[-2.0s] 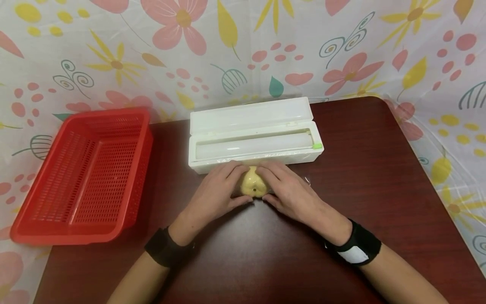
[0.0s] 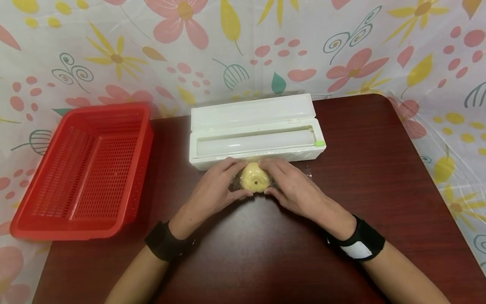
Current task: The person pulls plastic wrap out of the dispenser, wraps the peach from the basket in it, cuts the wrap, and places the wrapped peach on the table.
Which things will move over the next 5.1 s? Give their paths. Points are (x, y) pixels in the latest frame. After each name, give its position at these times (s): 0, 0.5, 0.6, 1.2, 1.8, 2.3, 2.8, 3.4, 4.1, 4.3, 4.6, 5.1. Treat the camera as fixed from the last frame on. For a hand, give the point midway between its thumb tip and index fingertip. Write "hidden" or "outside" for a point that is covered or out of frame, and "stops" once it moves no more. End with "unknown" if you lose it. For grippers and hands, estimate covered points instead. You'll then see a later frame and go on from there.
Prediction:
yellow peach: (255, 177) (255, 178) (255, 178) (254, 178) (255, 180) (255, 183) (256, 187) stops
left hand: (257, 179) (256, 178) (252, 173) (203, 154) (203, 160) stops

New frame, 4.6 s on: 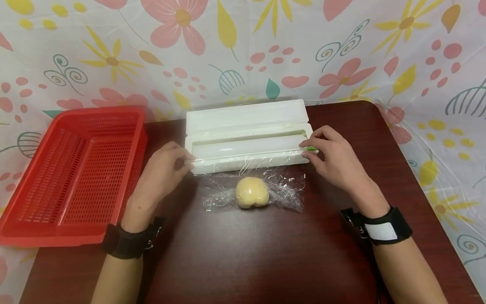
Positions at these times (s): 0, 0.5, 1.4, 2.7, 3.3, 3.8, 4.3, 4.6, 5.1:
green slide cutter: (311, 149) (310, 148) (309, 147) (301, 148) (298, 149) (294, 150) (290, 150) (287, 151) (274, 152)
right hand: (311, 150) (311, 151) (311, 150) (308, 148) (306, 148) (302, 148) (297, 149) (294, 149) (280, 150)

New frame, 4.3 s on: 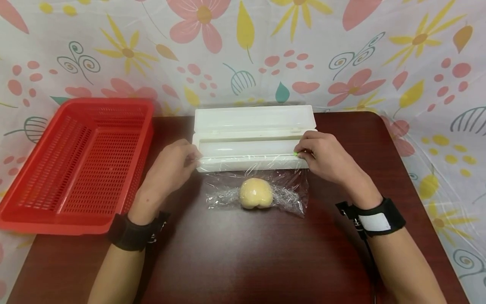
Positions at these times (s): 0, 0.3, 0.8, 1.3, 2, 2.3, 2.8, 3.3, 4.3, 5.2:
green slide cutter: (298, 154) (295, 155) (282, 155) (274, 154) (272, 155) (270, 155) (261, 156) (257, 156) (244, 156) (235, 156)
right hand: (305, 153) (302, 153) (289, 154) (282, 154) (279, 154) (277, 154) (269, 157) (265, 157) (252, 158) (244, 158)

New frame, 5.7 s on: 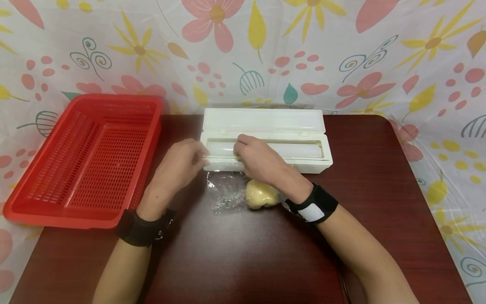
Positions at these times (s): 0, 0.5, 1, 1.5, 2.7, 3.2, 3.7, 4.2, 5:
green slide cutter: (237, 156) (234, 157) (232, 156) (226, 156) (212, 156) (209, 155) (207, 156) (202, 157) (202, 158)
right hand: (246, 159) (247, 159) (247, 159) (242, 159) (228, 158) (223, 156) (219, 155) (214, 157) (214, 158)

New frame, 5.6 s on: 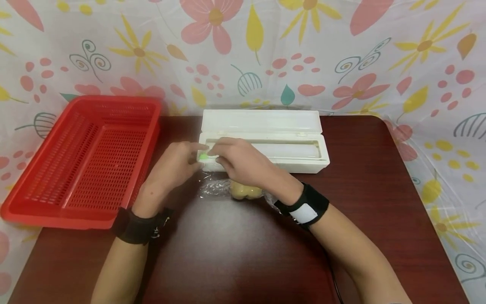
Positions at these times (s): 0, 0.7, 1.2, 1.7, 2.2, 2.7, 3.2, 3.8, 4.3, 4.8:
yellow peach: (245, 188) (245, 188) (246, 183) (248, 182) (253, 183) (255, 188) (254, 189) stops
clear plastic wrap sheet: (237, 188) (237, 188) (242, 183) (244, 182) (253, 182) (256, 186) (256, 188) stops
left hand: (212, 156) (215, 159) (220, 159) (230, 158) (252, 190) (256, 192) (255, 194) stops
right hand: (222, 157) (249, 173) (254, 186) (255, 186) (258, 188) (258, 187) (258, 187) (258, 188) (258, 188) (259, 184)

